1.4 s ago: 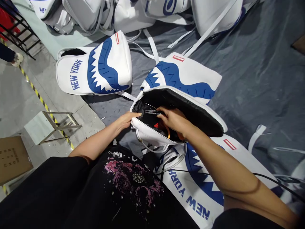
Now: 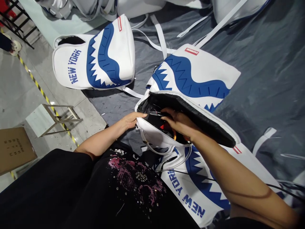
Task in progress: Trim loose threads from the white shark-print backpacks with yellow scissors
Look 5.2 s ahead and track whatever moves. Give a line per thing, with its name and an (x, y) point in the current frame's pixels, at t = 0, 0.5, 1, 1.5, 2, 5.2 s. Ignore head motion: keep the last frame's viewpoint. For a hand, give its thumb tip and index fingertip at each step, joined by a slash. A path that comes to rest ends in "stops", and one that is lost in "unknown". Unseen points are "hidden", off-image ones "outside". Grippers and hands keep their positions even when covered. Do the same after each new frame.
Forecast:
white shark-print backpack: (186, 101) (187, 98) (187, 99) (189, 98) (189, 97) (179, 83)
left hand: (175, 116)/(177, 117) (174, 116)/(177, 117) (173, 116)/(177, 115) (173, 116)/(178, 117) (174, 117)/(177, 117) (132, 114)/(131, 114)

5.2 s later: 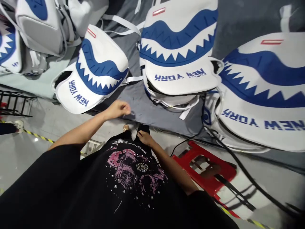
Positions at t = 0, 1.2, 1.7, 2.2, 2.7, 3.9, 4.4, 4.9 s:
white shark-print backpack: (179, 54) (179, 54) (176, 49) (171, 67) (173, 69) (179, 67) (176, 65) (176, 75)
yellow air blow gun: hidden hidden (168, 79) (170, 90) (215, 81) (193, 88) (153, 80) (164, 94)
left hand: (156, 114)/(155, 115) (162, 119)/(166, 115) (188, 61)/(201, 41) (182, 70)/(185, 54) (185, 71)/(181, 58) (183, 72)/(181, 58) (172, 87)/(166, 85) (167, 88)/(166, 88)

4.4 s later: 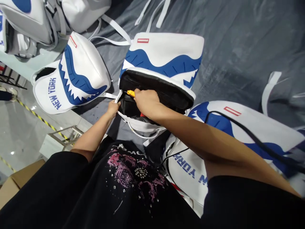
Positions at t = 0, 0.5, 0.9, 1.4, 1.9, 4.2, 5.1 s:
white shark-print backpack: (160, 84) (160, 92) (158, 90) (155, 95) (151, 96) (150, 92) (151, 85)
yellow air blow gun: (131, 94) (137, 108) (140, 106) (143, 109) (140, 114) (138, 128) (143, 116)
left hand: (149, 104)/(146, 99) (147, 102)/(147, 102) (151, 113)/(152, 109) (168, 150)/(169, 142) (160, 146)/(158, 145) (152, 90)/(149, 95) (152, 88)/(149, 92)
right hand: (163, 99)/(165, 97) (162, 103)/(167, 101) (165, 105)/(171, 102) (169, 111)/(175, 107) (168, 117)/(172, 115) (160, 131)/(163, 128) (163, 101)/(163, 99)

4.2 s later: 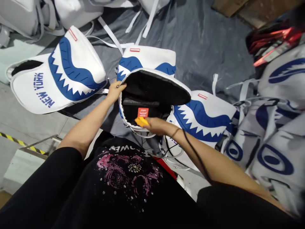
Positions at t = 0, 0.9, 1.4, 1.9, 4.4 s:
white shark-print backpack: (149, 88) (151, 80) (150, 73) hidden (150, 79)
yellow air blow gun: (142, 122) (146, 109) (149, 102) (184, 83) (175, 74)
small metal thread snips: (119, 85) hidden hidden hidden (96, 120)
left hand: (154, 84)/(150, 89) (156, 81)/(152, 85) (167, 84)/(162, 82) unknown
right hand: (165, 120)/(166, 119) (163, 94)/(161, 94) (173, 116)/(175, 113) (209, 98)/(210, 94) (198, 86)/(199, 83)

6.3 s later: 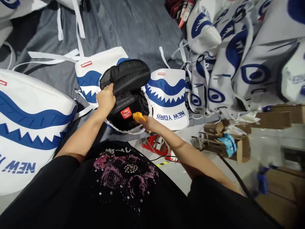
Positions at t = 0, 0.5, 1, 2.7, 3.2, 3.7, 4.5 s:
white shark-print backpack: (114, 89) (116, 81) (118, 87) (97, 101) (149, 97) (199, 98) (199, 98)
white shark-print backpack: (29, 127) (29, 127) (29, 127) (29, 127) (29, 127) (29, 127) outside
yellow air blow gun: (139, 118) (128, 104) hidden (137, 106) (166, 115) (205, 127) (130, 124)
left hand: (138, 96)/(140, 85) (138, 92)/(138, 80) (162, 125)/(159, 125) (123, 116)/(116, 111) (168, 119)/(159, 109) (124, 127)/(103, 118) outside
right hand: (167, 122)/(170, 124) (156, 110)/(158, 110) unknown

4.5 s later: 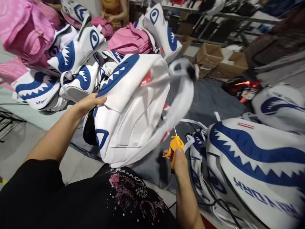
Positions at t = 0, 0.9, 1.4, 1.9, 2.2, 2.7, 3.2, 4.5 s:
white shark-print backpack: (131, 108) (148, 131) (148, 133) (148, 126) (149, 127) (149, 127) (151, 122) (156, 114)
yellow air blow gun: (175, 146) (168, 137) (164, 131) (190, 134) (193, 132) (198, 135) (169, 170) (156, 152)
left hand: (135, 100)/(134, 99) (155, 133)/(156, 135) (152, 128)/(156, 134) (180, 164)/(180, 145) (176, 149)/(178, 149) (178, 146)/(177, 138) (149, 132)/(151, 133) (153, 126)/(161, 132)

